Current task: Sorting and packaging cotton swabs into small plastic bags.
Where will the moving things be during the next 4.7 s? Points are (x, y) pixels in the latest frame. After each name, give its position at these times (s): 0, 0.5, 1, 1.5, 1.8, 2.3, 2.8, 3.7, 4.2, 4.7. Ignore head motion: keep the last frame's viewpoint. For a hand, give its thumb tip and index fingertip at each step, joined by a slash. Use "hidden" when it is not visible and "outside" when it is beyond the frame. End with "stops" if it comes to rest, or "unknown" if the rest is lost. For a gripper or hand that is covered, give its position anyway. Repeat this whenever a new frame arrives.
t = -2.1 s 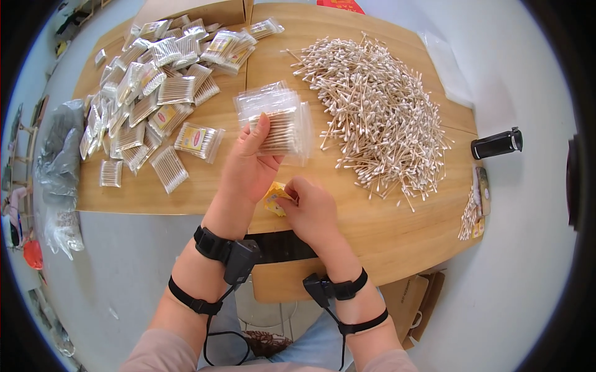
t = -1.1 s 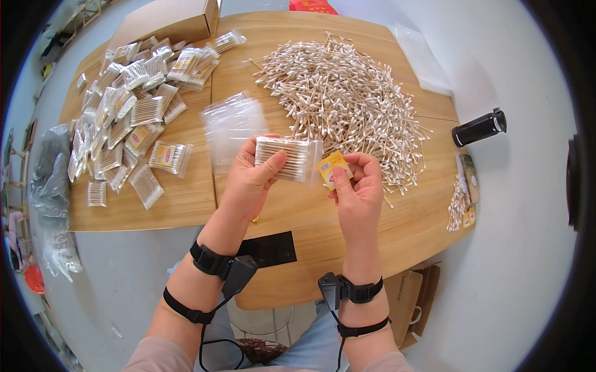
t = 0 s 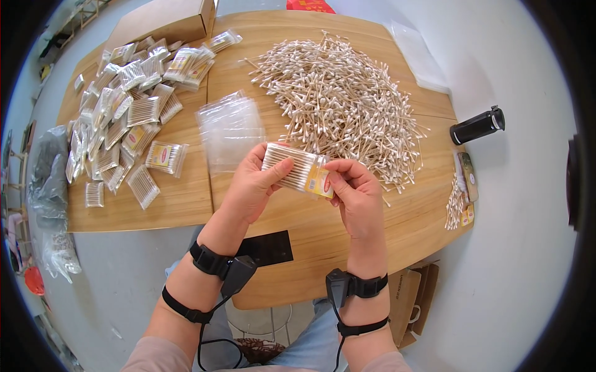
small clear bag of cotton swabs: (293, 168) (293, 170) (295, 170) (294, 172) (295, 171) (289, 168) (289, 167) (326, 179) (305, 187) (305, 182)
yellow label card: (321, 181) (322, 176) (307, 180) (301, 180) (303, 178) (293, 174) (290, 169) (299, 184) (304, 192) hidden
left hand: (287, 159)/(288, 145) (292, 161)/(289, 147) (294, 164)/(290, 151) (295, 165)/(292, 152) (296, 163)/(292, 151) (303, 171)/(290, 149) (272, 150)/(285, 149) (286, 158)/(293, 154) (302, 170)/(308, 167) (299, 168)/(303, 165)
right hand: (333, 172)/(328, 165) (330, 170)/(333, 161) (319, 174)/(327, 161) (314, 177)/(327, 162) (314, 178)/(329, 163) (314, 179)/(320, 166) (307, 183)/(318, 164) (333, 184)/(343, 186) (319, 189)/(324, 185) (319, 178)/(324, 175)

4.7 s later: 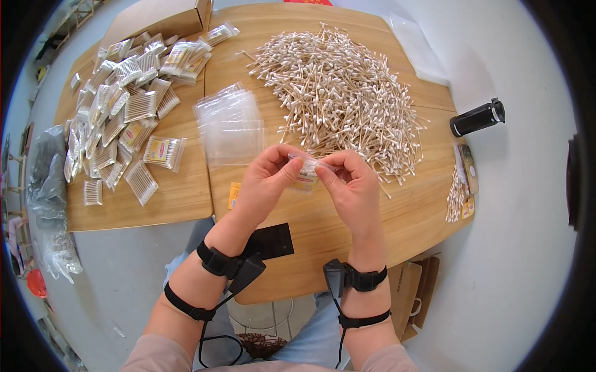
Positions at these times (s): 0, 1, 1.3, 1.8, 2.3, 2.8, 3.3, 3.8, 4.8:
yellow label card: hidden hidden hidden hidden hidden hidden hidden (312, 185) (305, 174)
left hand: (298, 160)/(302, 156) (306, 170)/(303, 170) (303, 169)/(300, 168) (305, 169)/(300, 168) (300, 164)/(293, 165) (303, 164)/(308, 162) (307, 168)/(313, 161) (315, 189)/(313, 183) (318, 190)/(313, 161)
right hand: (319, 169)/(324, 166) (315, 173)/(319, 172) (318, 172)/(324, 170) (323, 170)/(328, 168) (324, 166)/(328, 165) (307, 171)/(312, 170) (313, 167)/(318, 169) (318, 170)/(319, 166) (310, 172)/(310, 161)

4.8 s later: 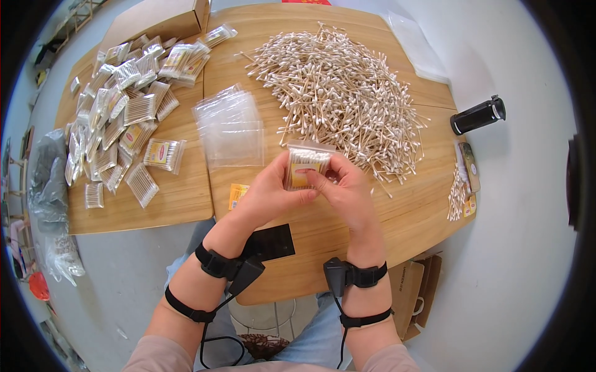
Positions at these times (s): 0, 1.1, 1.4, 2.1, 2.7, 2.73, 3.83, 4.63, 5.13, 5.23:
small clear bag of cotton swabs: (308, 167) (305, 175) (305, 172) (300, 183) (291, 169) (291, 169) (307, 176) (298, 181) stops
yellow label card: (304, 174) hidden hidden (297, 187) (290, 172) (290, 172) hidden hidden hidden hidden
left hand: (317, 190)/(312, 161) (292, 181)/(288, 169) (293, 179)/(290, 167) (278, 155)/(270, 171) (261, 150)/(263, 160) (257, 149)/(260, 159) (302, 185)/(308, 164) (308, 189)/(310, 174) stops
right hand: (308, 172)/(309, 161) (317, 183)/(317, 171) (314, 184)/(316, 170) (304, 176)/(309, 173) (312, 168)/(310, 169) (310, 170)/(309, 169) (309, 186)/(314, 164) (307, 189)/(311, 173) (304, 194)/(304, 172) (302, 195)/(303, 171)

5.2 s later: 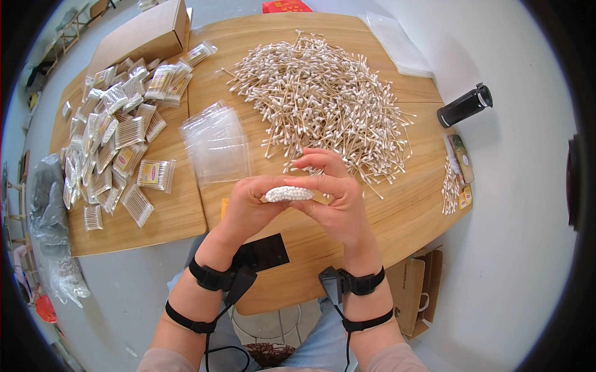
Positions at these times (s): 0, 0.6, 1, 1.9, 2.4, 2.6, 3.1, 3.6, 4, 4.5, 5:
small clear bag of cotton swabs: (289, 193) (297, 198) (298, 200) (277, 176) (278, 184) (279, 190) (282, 195) (279, 188) stops
left hand: (295, 199)/(299, 183) (298, 207)/(302, 188) (299, 207)/(304, 188) (286, 188)/(285, 167) (265, 165)/(266, 171) (259, 161)/(262, 181) (259, 164)/(259, 181) (249, 161)/(258, 177) (246, 161)/(257, 177) (249, 159)/(255, 182) (252, 160)/(258, 181)
right hand: (291, 204)/(288, 181) (287, 210)/(283, 189) (284, 209)/(279, 193) (294, 193)/(296, 164) (305, 177)/(306, 181) (302, 171)/(302, 179) (307, 173)/(311, 177) (302, 174)/(306, 177) (295, 175)/(297, 182) (297, 175)/(298, 184) (299, 172)/(298, 181)

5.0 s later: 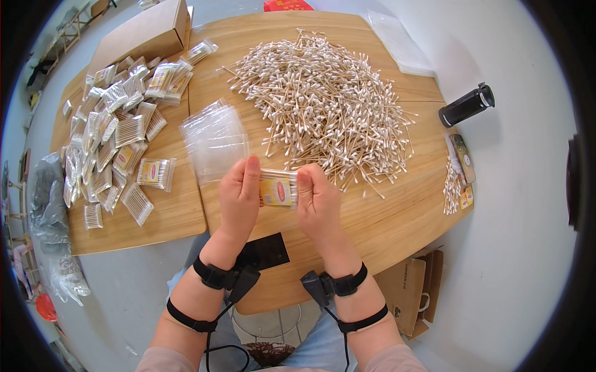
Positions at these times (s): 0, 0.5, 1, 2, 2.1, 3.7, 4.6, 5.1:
small clear bag of cotton swabs: (277, 188) (280, 184) (285, 179) (161, 131) (154, 133) (142, 149) stops
yellow label card: (276, 191) (284, 187) (295, 182) (161, 130) (154, 132) (143, 149) stops
large clear plastic bag: (401, 45) (401, 45) (401, 45) (401, 45) (401, 45) (401, 45) (401, 45) (387, 46)
left hand: (252, 158)/(258, 180) (243, 160)/(265, 175) (291, 185)/(281, 151) (175, 144)/(191, 137) (169, 145)/(187, 139) unknown
right hand: (299, 171)/(298, 180) (309, 166)/(303, 176) (312, 164)/(292, 176) (324, 160)/(313, 176) (324, 161)/(312, 176) (298, 176)/(301, 174) (397, 61)/(400, 55) (409, 66)/(402, 71)

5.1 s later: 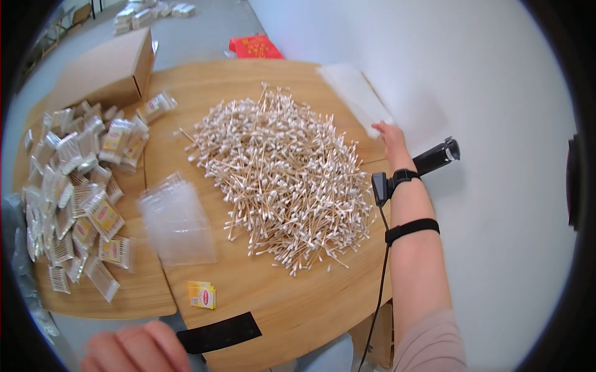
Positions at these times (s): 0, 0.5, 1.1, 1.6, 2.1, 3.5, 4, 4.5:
large clear plastic bag: (358, 98) (398, 114) outside outside outside outside outside outside
left hand: outside outside/(280, 350) outside outside outside outside outside outside
right hand: (380, 120)/(371, 125) (400, 201)/(397, 186) outside outside outside outside outside (307, 368)/(320, 360)

